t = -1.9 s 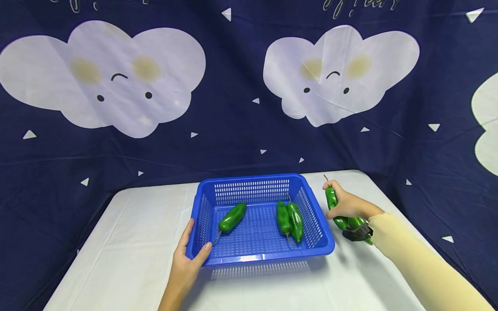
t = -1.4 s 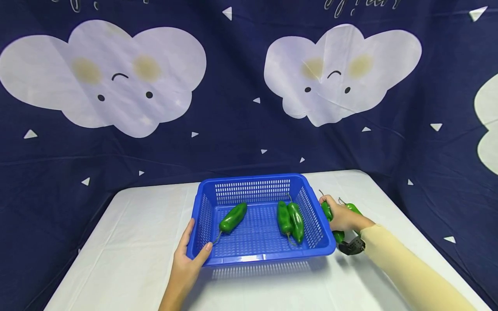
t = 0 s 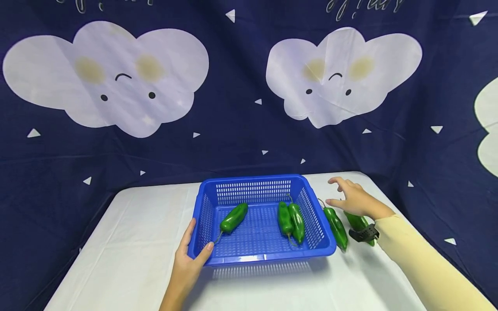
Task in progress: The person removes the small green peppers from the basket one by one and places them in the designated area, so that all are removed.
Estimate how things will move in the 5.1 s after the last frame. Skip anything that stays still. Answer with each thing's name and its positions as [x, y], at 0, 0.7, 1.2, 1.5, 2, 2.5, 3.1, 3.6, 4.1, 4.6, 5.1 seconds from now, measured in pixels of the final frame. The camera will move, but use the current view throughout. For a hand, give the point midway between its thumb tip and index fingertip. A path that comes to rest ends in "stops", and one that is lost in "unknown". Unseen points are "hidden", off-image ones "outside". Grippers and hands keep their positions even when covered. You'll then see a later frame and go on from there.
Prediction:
right hand: [327, 193] [293, 187] [265, 191] [253, 195] [237, 199] [225, 210] [225, 214] [227, 217] [228, 220] stops

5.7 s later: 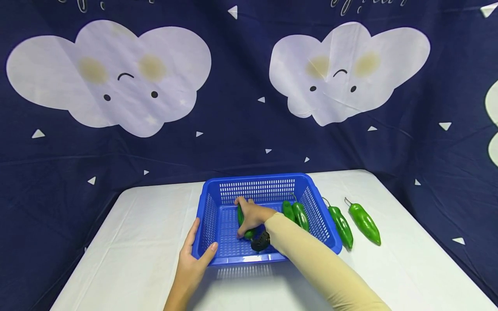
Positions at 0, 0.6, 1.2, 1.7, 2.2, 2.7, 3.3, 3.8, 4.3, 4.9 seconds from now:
green pepper: [244, 221] [244, 221] [243, 221] [244, 221] [244, 222] [244, 220] [241, 209] [247, 205] [267, 200] [306, 198]
right hand: [235, 220] [236, 221] [234, 224] [234, 224] [234, 224] [233, 222] [229, 209] [233, 204] [253, 199] [293, 196]

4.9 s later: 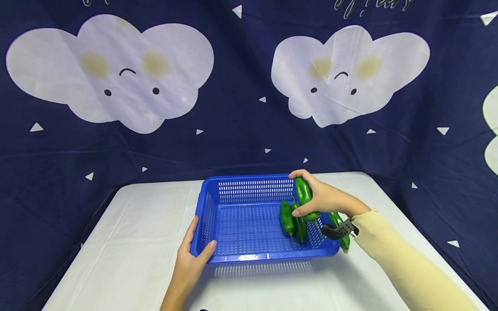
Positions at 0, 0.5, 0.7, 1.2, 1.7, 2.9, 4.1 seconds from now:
green pepper: [306, 198] [340, 198] [348, 199] [357, 207] [358, 217] [347, 223] [347, 218]
right hand: [292, 196] [327, 192] [333, 192] [344, 202] [346, 215] [335, 210] [311, 185]

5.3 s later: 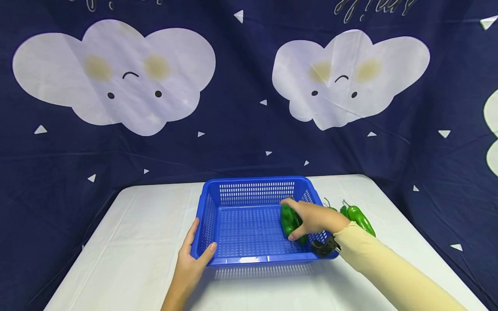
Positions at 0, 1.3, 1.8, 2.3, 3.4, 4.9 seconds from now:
green pepper: [287, 220] [283, 222] [281, 223] [278, 222] [272, 218] [271, 216]
right hand: [285, 221] [281, 229] [279, 233] [275, 233] [263, 223] [264, 218]

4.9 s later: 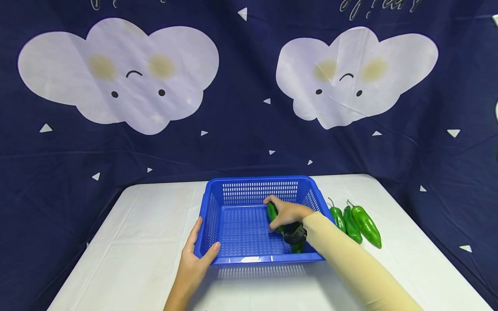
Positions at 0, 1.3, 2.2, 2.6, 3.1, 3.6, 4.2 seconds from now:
right hand: [267, 218] [264, 219] [263, 220] [263, 220] [263, 221] [262, 221] [260, 211]

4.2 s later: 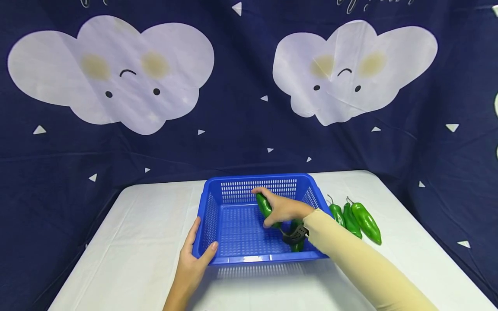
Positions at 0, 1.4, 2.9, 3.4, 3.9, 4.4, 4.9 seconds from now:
green pepper: [267, 209] [316, 199] [353, 210] stops
right hand: [258, 210] [307, 199] [345, 208] [337, 209] [337, 212] [337, 199] [323, 183]

